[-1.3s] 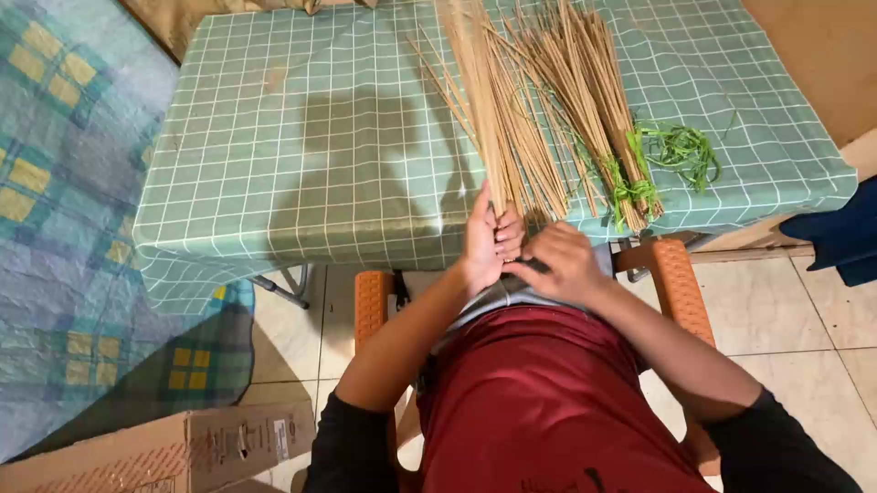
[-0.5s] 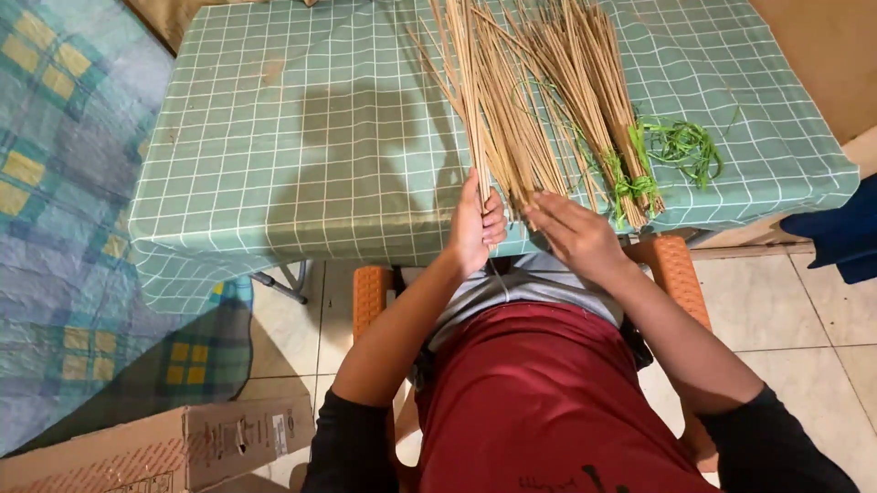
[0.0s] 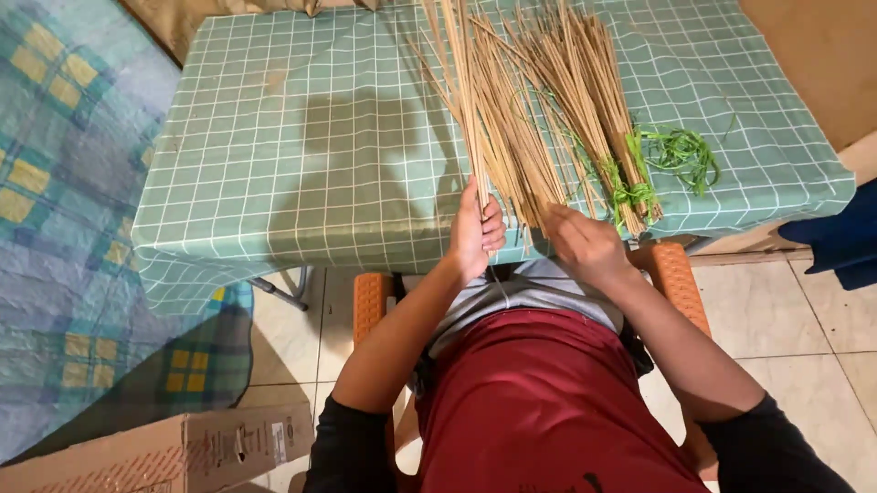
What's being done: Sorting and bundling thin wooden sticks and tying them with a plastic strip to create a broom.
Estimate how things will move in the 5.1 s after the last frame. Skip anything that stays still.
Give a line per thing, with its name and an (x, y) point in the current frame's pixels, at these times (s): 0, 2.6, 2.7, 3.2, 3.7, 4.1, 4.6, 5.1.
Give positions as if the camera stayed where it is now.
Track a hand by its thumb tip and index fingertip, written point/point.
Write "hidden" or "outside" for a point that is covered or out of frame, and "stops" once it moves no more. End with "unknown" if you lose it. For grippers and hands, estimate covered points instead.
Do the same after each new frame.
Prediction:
bundle of thin wooden sticks: (470, 120) (454, 126) (455, 123) (458, 118) (473, 125) (454, 126) stops
left hand: (467, 177)/(487, 216) (467, 181)/(487, 206) (460, 179)/(487, 203) (464, 181)/(487, 205) (487, 177)/(508, 198) (487, 179)/(501, 201) (445, 170)/(478, 206) (449, 174)/(481, 207)

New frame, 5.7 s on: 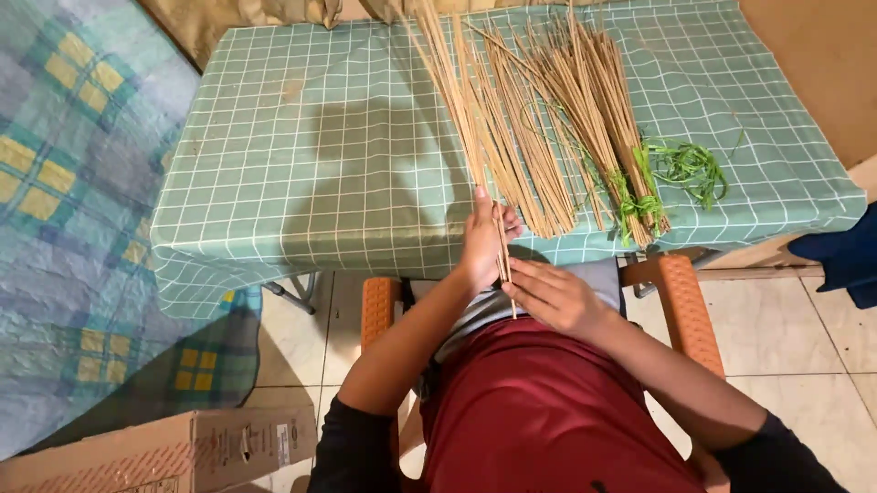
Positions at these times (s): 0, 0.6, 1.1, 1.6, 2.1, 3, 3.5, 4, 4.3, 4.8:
bundle of thin wooden sticks: (467, 134) (482, 135) (494, 140) (486, 136) (478, 136) (444, 125) (430, 122) (468, 127) (455, 125) (449, 125)
left hand: (472, 190)/(497, 221) (477, 191)/(511, 217) (490, 193)/(520, 218) (481, 188)/(506, 212) (478, 190)/(500, 216) (504, 190)/(503, 206) (461, 179)/(485, 201) (478, 195)/(508, 226) (465, 189)/(496, 219) (453, 175)/(481, 202)
right hand: (514, 296)/(508, 292) (511, 288)/(521, 268) (516, 277)/(532, 265) (558, 231)/(549, 224) (566, 229)/(568, 229) (526, 290)/(526, 292) (514, 291)/(511, 292) (520, 284)/(528, 266) (559, 252)/(540, 222) (568, 233)/(564, 228)

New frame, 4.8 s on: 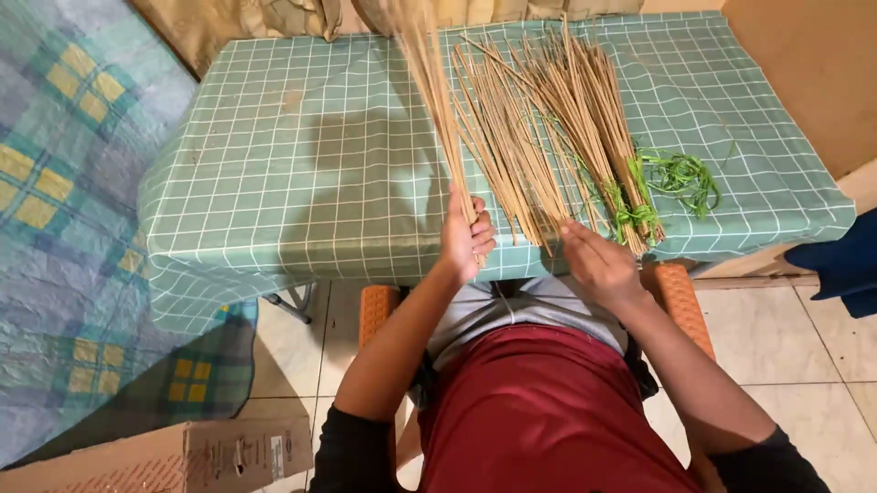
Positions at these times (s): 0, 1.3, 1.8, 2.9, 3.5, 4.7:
bundle of thin wooden sticks: (447, 134) (482, 139) (454, 141) (478, 144) (496, 141) (454, 145)
left hand: (450, 184)/(479, 210) (520, 209)/(509, 242) (494, 194)/(484, 223) (514, 207)/(514, 236) (477, 197)/(511, 238) (497, 192)/(504, 223)
right hand: (564, 241)/(560, 236) (508, 295)/(522, 289) (546, 258)/(532, 235) (512, 312)/(511, 309) (519, 301)/(530, 287) (513, 302)/(510, 295)

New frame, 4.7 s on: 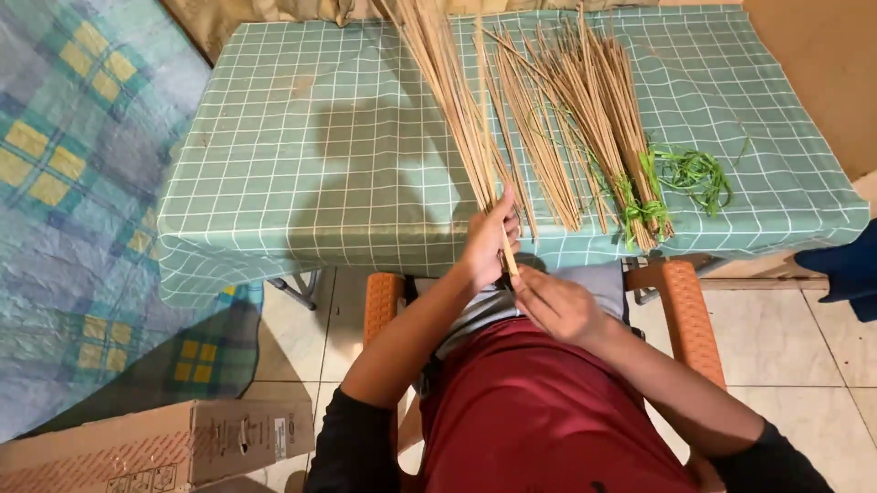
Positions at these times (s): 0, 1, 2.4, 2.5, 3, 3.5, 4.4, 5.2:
bundle of thin wooden sticks: (466, 134) (450, 134) (451, 145) (459, 145) (481, 141) (492, 139) (535, 122) (459, 123)
left hand: (507, 182)/(513, 214) (498, 181)/(490, 213) (512, 184)/(490, 224) (524, 193)/(499, 231) (527, 197)/(502, 231) (538, 211)/(512, 235) (524, 199)/(539, 235) (449, 163)/(480, 200)
right hand: (519, 293)/(517, 286) (547, 245)/(528, 224) (508, 289)/(518, 270) (515, 275)/(529, 267) (510, 283)/(528, 264) (521, 234)/(535, 215) (508, 116)/(515, 95) (521, 235)/(511, 216)

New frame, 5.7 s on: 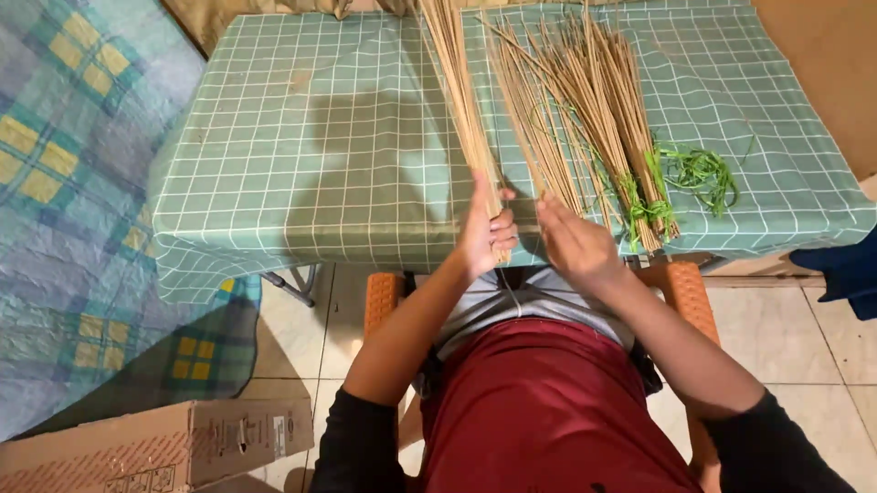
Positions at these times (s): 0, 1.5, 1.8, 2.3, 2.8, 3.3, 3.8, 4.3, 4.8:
bundle of thin wooden sticks: (467, 120) (498, 123) (509, 125) (532, 133) (538, 128) (538, 131) (494, 128) (480, 129) (482, 136)
left hand: (475, 171)/(510, 199) (573, 184)/(554, 215) (553, 237)/(532, 252) (564, 249)/(542, 261) (550, 213)/(542, 221) (515, 198)/(532, 240) (482, 180)/(513, 218) (471, 178)/(504, 213) (501, 185)/(519, 207)
right hand: (542, 232)/(534, 215) (597, 199)/(585, 186) (515, 182)/(542, 160) (506, 135)/(501, 128) (520, 122)/(515, 111) (511, 122)/(518, 113) (561, 221)/(558, 191) (579, 225)/(573, 218) (549, 272)/(545, 268)

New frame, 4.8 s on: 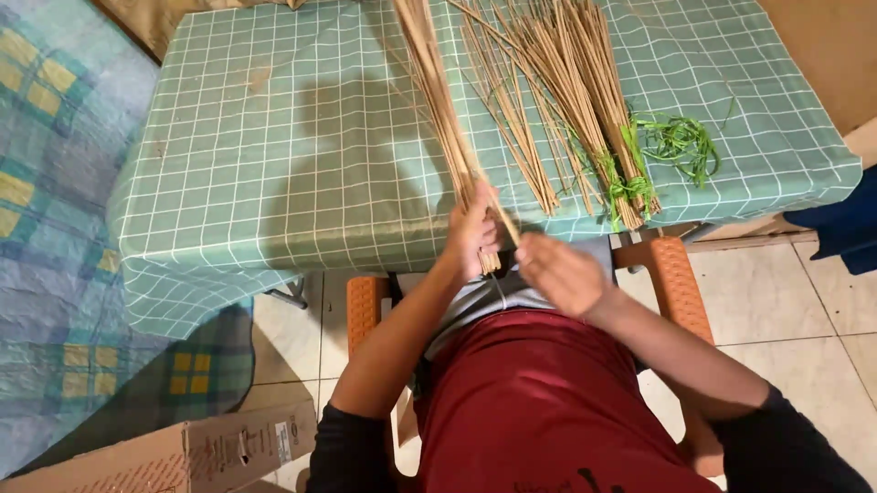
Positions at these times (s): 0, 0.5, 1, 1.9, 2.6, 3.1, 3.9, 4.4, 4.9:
bundle of thin wooden sticks: (447, 126) (446, 132) (403, 133) (360, 110) (431, 109) (439, 123) (430, 118) (424, 121) (417, 125)
left hand: (471, 177)/(494, 197) (491, 181)/(490, 208) (464, 176)/(459, 214) (449, 174)/(436, 204) (509, 190)/(510, 207) (496, 180)/(485, 215) (489, 187)/(477, 218) (487, 184)/(490, 210) (470, 170)/(472, 207)
right hand: (527, 264)/(523, 259) (498, 280)/(500, 281) (495, 272)/(502, 259) (490, 183)/(487, 160) (500, 269)/(498, 224) (490, 282)/(510, 250) (565, 193)/(566, 190) (512, 275)/(509, 271) (490, 280)/(491, 266)

